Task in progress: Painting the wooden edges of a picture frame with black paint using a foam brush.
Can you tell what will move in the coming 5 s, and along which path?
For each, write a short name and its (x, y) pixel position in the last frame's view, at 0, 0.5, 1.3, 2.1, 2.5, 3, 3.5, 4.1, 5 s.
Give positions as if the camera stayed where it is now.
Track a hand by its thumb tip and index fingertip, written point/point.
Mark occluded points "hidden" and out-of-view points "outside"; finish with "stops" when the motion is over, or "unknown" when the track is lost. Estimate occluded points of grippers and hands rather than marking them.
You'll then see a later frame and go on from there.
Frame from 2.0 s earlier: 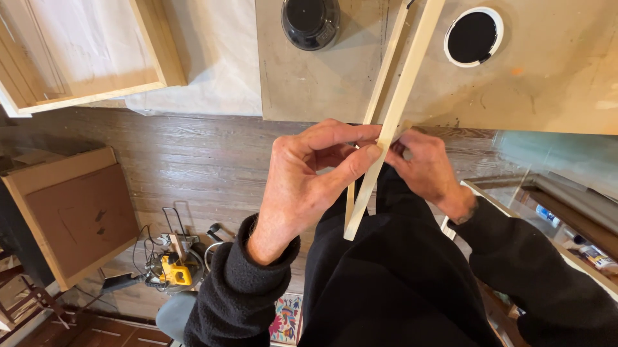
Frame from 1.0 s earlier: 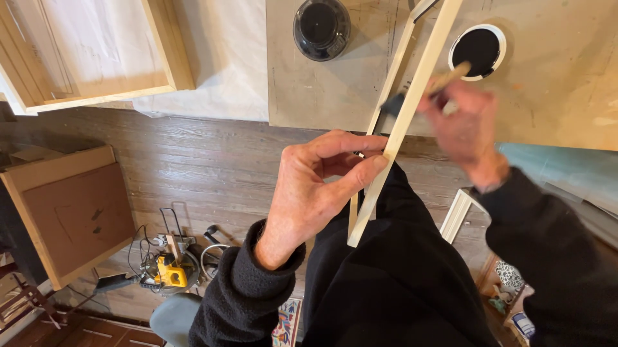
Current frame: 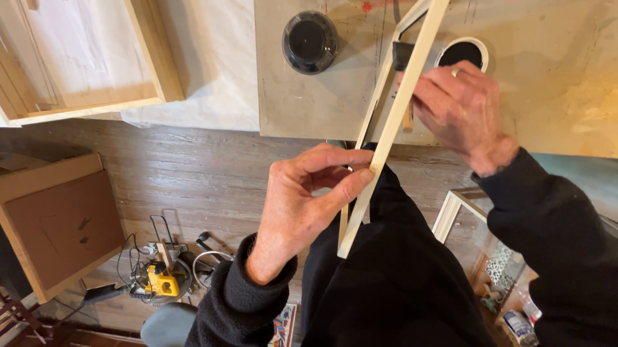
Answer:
thin wooden picture frame: (386, 120) (386, 119) (384, 119) (384, 121) (383, 119) (383, 120) (381, 121) (382, 123) (402, 116)
black foam brush with wooden handle: (406, 85) (408, 82) (405, 107) (392, 145) (387, 160) (388, 159) (390, 155) (397, 164) (522, 38)
left hand: (367, 176)/(371, 156) (365, 176)/(369, 158) (364, 177)/(369, 157) (367, 177)/(371, 156) (364, 175)/(369, 155) (364, 176)/(369, 156) (366, 178)/(370, 157) (366, 177)/(372, 157) (383, 177)/(385, 151)
right hand: (401, 93)/(403, 80) (404, 91)/(402, 77) (413, 118)/(403, 106) (407, 175)/(396, 144) (407, 165)/(385, 147) (405, 176)/(387, 154) (401, 173)/(386, 159) (386, 172)/(385, 162) (428, 74)/outside

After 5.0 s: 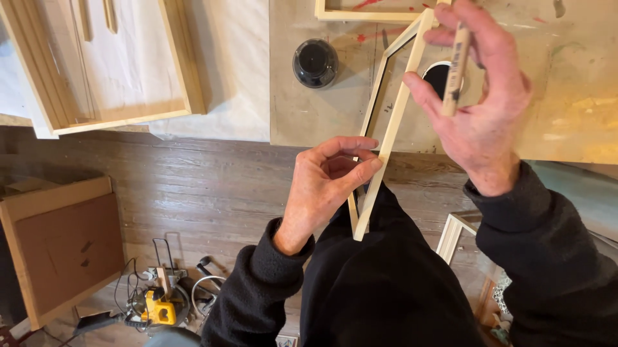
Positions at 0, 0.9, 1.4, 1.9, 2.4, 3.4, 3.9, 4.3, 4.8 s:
thin wooden picture frame: (386, 116) (387, 126) (386, 125) (384, 124) (386, 121) (381, 139) (380, 137) stops
black foam brush with wooden handle: (461, 48) (515, 82) (471, 78) (486, 82) (495, 95) (427, 224) (427, 234) (424, 228) (414, 230)
left hand: (373, 165)/(374, 146) (354, 228)/(357, 219) (358, 229)/(360, 219) (357, 228)/(358, 218) (357, 227)/(358, 217) (360, 229)/(360, 220) (358, 228)/(358, 218) stops
right hand: (402, 79)/(466, 19) (517, 88)/(515, 100) (470, 79)/(473, 81) (485, 79)/(489, 78) (494, 91)/(497, 92) (418, 224)/(419, 216) (415, 236)/(418, 225) (413, 225)/(413, 217) (407, 230)/(407, 219)

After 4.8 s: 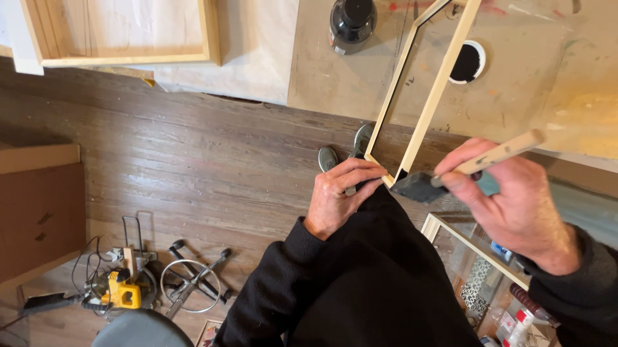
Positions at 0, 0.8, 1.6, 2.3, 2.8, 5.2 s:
thin wooden picture frame: (412, 87) (409, 89) (419, 78) (421, 81) (423, 84) (467, 84)
black foam brush with wooden handle: (454, 173) (455, 167) (503, 50) outside hidden outside
left hand: (379, 179)/(382, 168) (376, 181)/(379, 169) (377, 180)/(381, 168) (375, 185)/(379, 172) (375, 186)/(380, 173) (438, 157)/(451, 133)
right hand: (447, 172)/(446, 163) (448, 168)/(448, 160) (494, 50)/(494, 46) outside unknown

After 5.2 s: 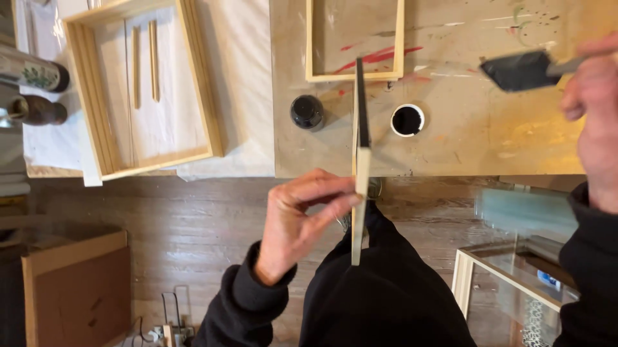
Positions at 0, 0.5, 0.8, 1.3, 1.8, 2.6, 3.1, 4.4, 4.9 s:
thin wooden picture frame: (359, 154) (371, 170) (371, 159) (373, 159) (368, 157) (369, 161) (367, 159) stops
black foam brush with wooden handle: (555, 69) (447, 107) (414, 99) (419, 98) (437, 103) (430, 196) (435, 199) (409, 63) (433, 182)
left hand: (354, 206)/(358, 187) (362, 149)/(369, 138) (370, 137)/(376, 126) (370, 243)/(370, 223) (373, 240)/(371, 228) (372, 240)/(370, 228) (370, 238)/(368, 227) (367, 242)/(364, 229) (365, 241)/(364, 229)
right hand: (597, 81)/(583, 78) (397, 182)/(448, 106) (371, 170)/(411, 98) (377, 166)/(417, 105) (403, 147)/(434, 100) (429, 191)/(426, 186) (430, 206)/(428, 196) (415, 46)/(420, 59) (435, 186)/(426, 182)

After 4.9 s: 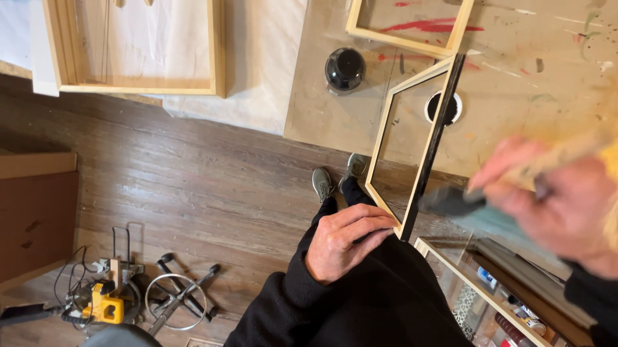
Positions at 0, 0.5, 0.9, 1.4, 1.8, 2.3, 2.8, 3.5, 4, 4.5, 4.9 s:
thin wooden picture frame: (409, 142) (409, 144) (407, 144) (408, 146) (407, 146) (407, 147) (409, 147) (406, 145) (408, 145) (413, 142) (445, 124)
black foam brush with wooden handle: (492, 188) (492, 187) (510, 82) (505, 103) (523, 53) (527, 13) (518, 24) (503, 120) (492, 179) (474, 301) (616, 201)
left hand: (389, 233)/(392, 221) (387, 233)/(392, 220) (385, 233)/(389, 221) (385, 234)/(389, 222) (384, 235)/(387, 223) (383, 234)/(386, 223) (386, 235)/(387, 223) (385, 234)/(387, 222) (384, 230)/(387, 218) (390, 225)/(391, 214) (428, 194)/(433, 180)
right hand: (496, 194)/(481, 186) (500, 199)/(484, 185) (522, 72)/(509, 77) (516, 90)/(507, 91) (551, 33)/(538, 53) outside/(553, 27) (559, 3)/(541, 34) (481, 122)/(494, 107) (471, 181)/(478, 157) (467, 340)/(477, 323) (578, 222)/(610, 219)

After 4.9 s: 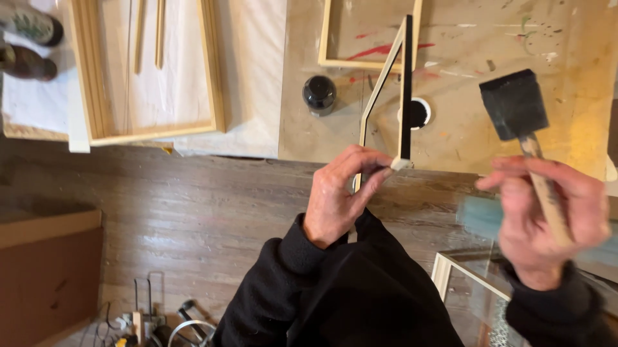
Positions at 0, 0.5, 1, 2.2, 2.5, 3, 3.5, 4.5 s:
thin wooden picture frame: (385, 116) (419, 129) (419, 138) (392, 157) (364, 159) (368, 170) (376, 173) (368, 165)
black foam brush with wooden handle: (531, 152) (487, 115) (456, 115) (486, 90) (526, 117) (460, 104) (438, 102) (444, 116)
left hand: (387, 175)/(387, 161) (425, 144)/(421, 131) (430, 150)/(427, 137) (391, 259)/(394, 254) (372, 271)/(364, 264) (356, 279)/(351, 274) (355, 270)/(354, 261) (359, 263)/(358, 249)
right hand: (510, 176)/(531, 168) (433, 182)/(492, 111) (431, 182)/(462, 105) (447, 157)/(487, 85) (510, 124)/(523, 106) (462, 101)/(464, 101) (438, 101)/(442, 98) (444, 113)/(448, 112)

